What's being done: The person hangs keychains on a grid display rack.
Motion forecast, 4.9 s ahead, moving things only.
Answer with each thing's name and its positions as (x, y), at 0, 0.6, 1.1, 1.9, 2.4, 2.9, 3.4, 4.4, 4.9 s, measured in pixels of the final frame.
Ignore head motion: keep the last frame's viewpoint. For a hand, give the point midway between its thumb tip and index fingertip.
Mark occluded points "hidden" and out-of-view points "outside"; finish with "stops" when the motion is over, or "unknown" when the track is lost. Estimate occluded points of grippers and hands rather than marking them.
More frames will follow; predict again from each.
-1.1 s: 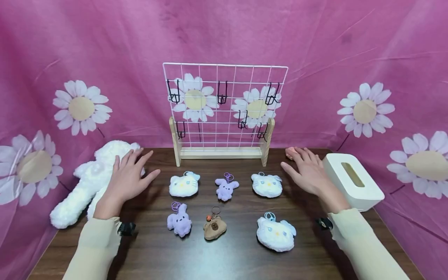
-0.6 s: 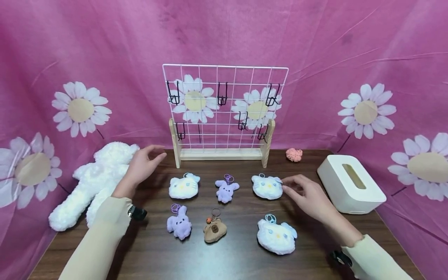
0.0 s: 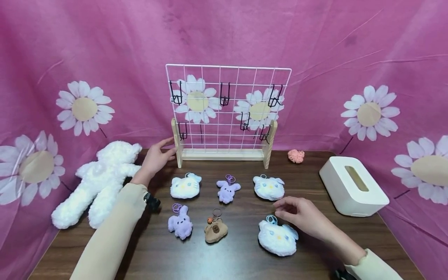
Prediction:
white plush cat-face keychain: (278, 237) (278, 237) (278, 238) (278, 237) (278, 237) (277, 232) (275, 219) (277, 191) (276, 183)
right hand: (280, 213) (278, 221) (280, 221) (283, 216) (284, 211) (286, 207) (287, 197) (290, 173) (289, 160)

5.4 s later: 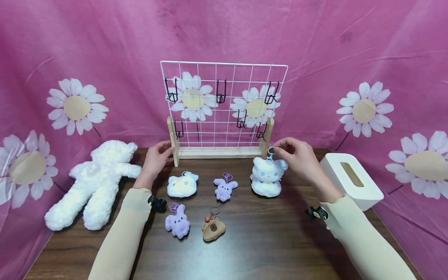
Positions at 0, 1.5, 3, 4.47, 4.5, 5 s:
white plush cat-face keychain: (269, 170) (254, 157) stops
right hand: (280, 149) (271, 139) (270, 135) (277, 143) (277, 144) (261, 159)

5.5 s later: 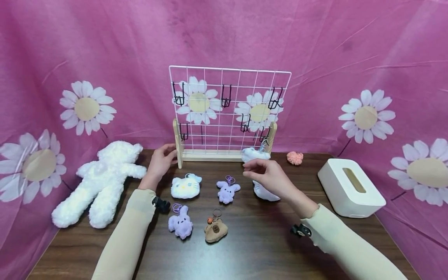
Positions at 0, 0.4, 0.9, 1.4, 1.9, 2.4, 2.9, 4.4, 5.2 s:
brown plush capybara keychain: (216, 231) (216, 231) (216, 231) (216, 231) (216, 231) (216, 231) (216, 231) (216, 228) (219, 216)
right hand: (248, 172) (241, 180) (229, 192) (223, 205) (220, 211) (221, 212) (222, 214) (223, 204) (225, 197)

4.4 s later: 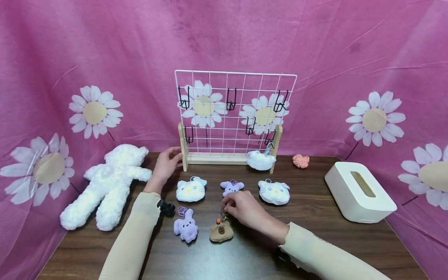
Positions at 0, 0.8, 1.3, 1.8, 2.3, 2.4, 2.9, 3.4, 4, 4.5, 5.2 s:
brown plush capybara keychain: (221, 232) (224, 219) (229, 205) (238, 191) (245, 175) (246, 170) (250, 158) (250, 151) (250, 149) (248, 149) (245, 147)
right hand: (228, 208) (230, 200) (236, 192) (245, 175) (255, 156) (257, 152) (260, 139) (262, 131) (259, 132) stops

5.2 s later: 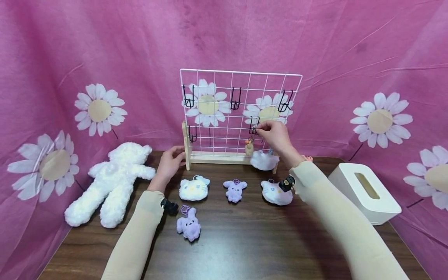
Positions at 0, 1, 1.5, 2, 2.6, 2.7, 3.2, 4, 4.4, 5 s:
right hand: (262, 129) (267, 129) (260, 143) (239, 160) (213, 187) (209, 191) (193, 203) (188, 210) (191, 210) (193, 214)

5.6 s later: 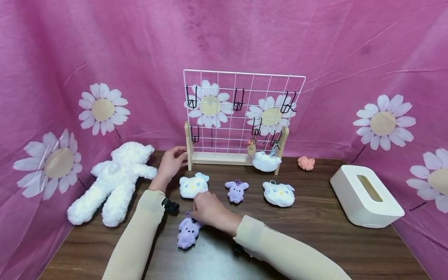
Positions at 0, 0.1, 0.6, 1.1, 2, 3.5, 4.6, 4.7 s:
purple plush bunny keychain: (188, 233) (188, 233) (188, 233) (188, 233) (189, 232) (199, 193) (196, 163) (196, 162)
right hand: (196, 219) (198, 219) (203, 215) (202, 217) (203, 211) (201, 178) (199, 147) (198, 147)

